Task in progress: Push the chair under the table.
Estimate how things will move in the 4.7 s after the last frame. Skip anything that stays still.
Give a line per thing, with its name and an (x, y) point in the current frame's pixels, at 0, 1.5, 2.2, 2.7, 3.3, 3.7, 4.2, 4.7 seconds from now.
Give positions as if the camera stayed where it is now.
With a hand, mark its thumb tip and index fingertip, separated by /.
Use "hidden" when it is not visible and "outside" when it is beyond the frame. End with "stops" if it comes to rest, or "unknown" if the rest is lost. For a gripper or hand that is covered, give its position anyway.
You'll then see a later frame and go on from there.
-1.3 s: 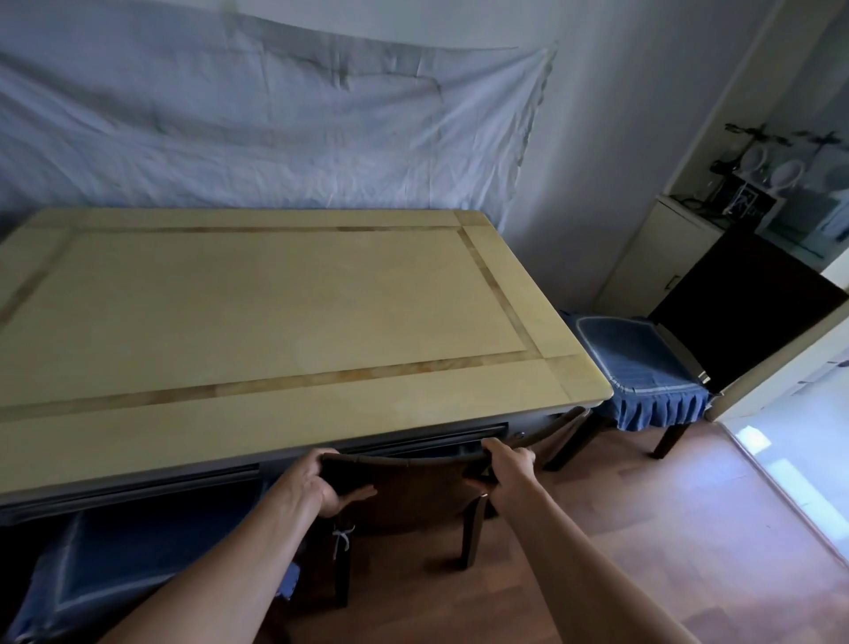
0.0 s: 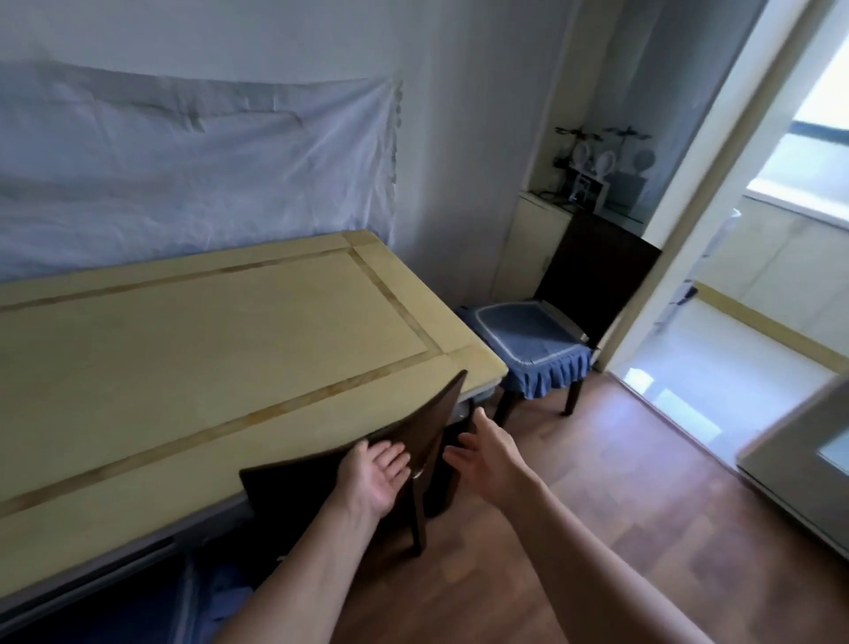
left hand: (366, 444)/(390, 444) (779, 440)/(770, 459) (762, 339)/(752, 357) (760, 310)/(748, 325) (693, 263)/(686, 278) (657, 249)/(655, 264) (635, 243)/(636, 259) (627, 254)/(628, 270)
right hand: (470, 410)/(462, 419) outside (843, 352)/(811, 364) (815, 297)/(786, 308) (723, 246)/(703, 258) (679, 224)/(680, 230) (632, 225)/(628, 237) (624, 229)/(621, 238)

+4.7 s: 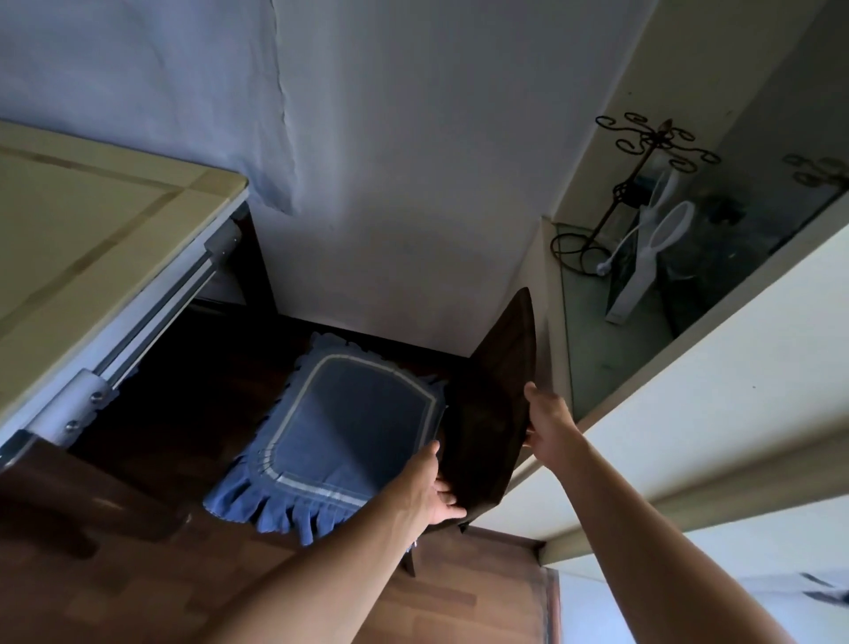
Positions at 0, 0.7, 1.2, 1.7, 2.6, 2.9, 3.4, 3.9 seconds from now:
dark wooden chair with blue ruffled cushion: (398, 436) (376, 428) (352, 412) (307, 393) (256, 370) stops
left hand: (444, 443)/(448, 474) (451, 444)/(445, 457) unknown
right hand: (526, 386)/(512, 400) (475, 358)/(469, 368) (402, 379)/(415, 365) (322, 346)/(333, 339) (242, 308)/(260, 305) (249, 304)/(265, 302) (247, 305)/(264, 301) (247, 302)/(265, 296)

